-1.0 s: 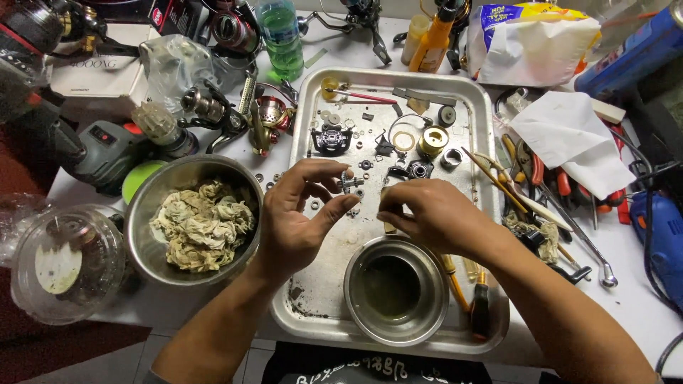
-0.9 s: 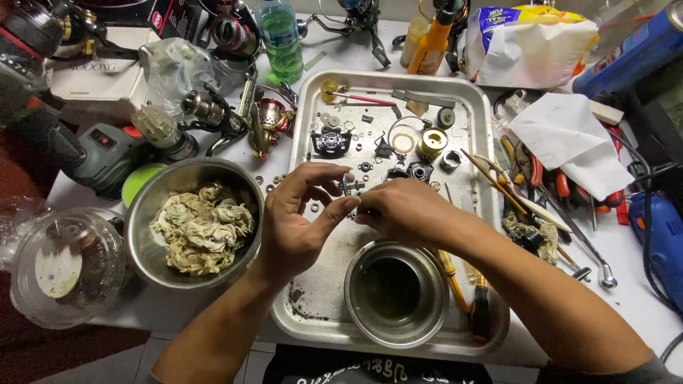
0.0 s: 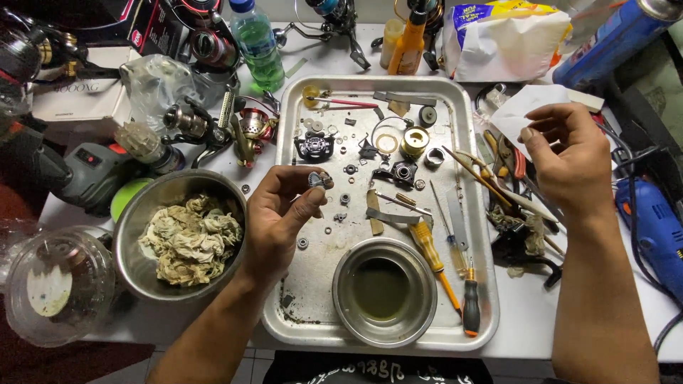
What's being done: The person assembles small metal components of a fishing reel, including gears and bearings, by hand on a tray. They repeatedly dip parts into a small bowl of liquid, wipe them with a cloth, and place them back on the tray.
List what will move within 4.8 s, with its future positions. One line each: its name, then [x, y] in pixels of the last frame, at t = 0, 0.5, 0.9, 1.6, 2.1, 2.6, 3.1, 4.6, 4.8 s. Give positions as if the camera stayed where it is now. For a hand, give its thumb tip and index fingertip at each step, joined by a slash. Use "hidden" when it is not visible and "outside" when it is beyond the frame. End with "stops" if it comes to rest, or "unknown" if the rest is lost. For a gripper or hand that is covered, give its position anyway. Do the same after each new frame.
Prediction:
small silver reel gear assembly with shaft: [318, 180] [303, 177] [300, 177] [317, 193] [334, 220] hidden hidden hidden hidden
tiny metal bearing: hidden hidden hidden hidden [415, 205] [378, 230] [369, 213] [361, 202] [361, 202]
left hand: [320, 195]/[316, 174] [306, 190]/[295, 166] [303, 188]/[292, 169] [327, 194]/[323, 182] [331, 229]/[329, 217] [375, 236]/[375, 212] [367, 213]/[361, 172] [358, 204]/[351, 162] [358, 206]/[351, 169]
right hand: [527, 130]/[531, 118] [424, 176]/[423, 164] [335, 232]/[335, 220] [354, 211]/[357, 206] [422, 206]/[413, 203] [386, 229]/[381, 227] [394, 245]/[384, 209] [401, 261]/[394, 191] [400, 263]/[399, 194]

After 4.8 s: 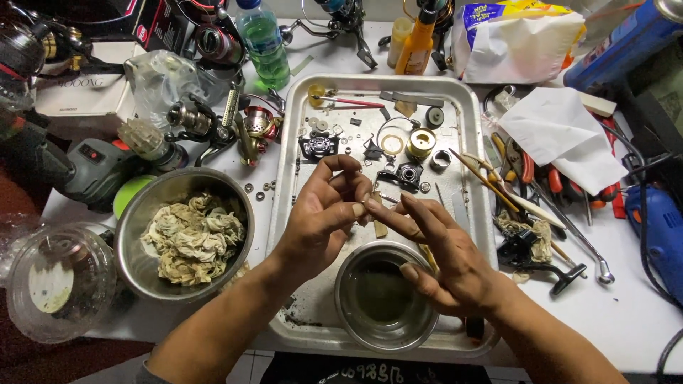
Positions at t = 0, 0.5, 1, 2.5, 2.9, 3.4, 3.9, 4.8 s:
left hand: [361, 209]/[355, 170] [366, 213]/[359, 173] [366, 214]/[359, 177] [362, 220]/[357, 176] [356, 216]/[351, 174] [361, 220]/[356, 177] [359, 218]/[352, 175] [362, 223]/[357, 180]
right hand: [403, 269]/[405, 199] [403, 269]/[407, 197] [411, 272]/[415, 193] [420, 279]/[417, 191] stops

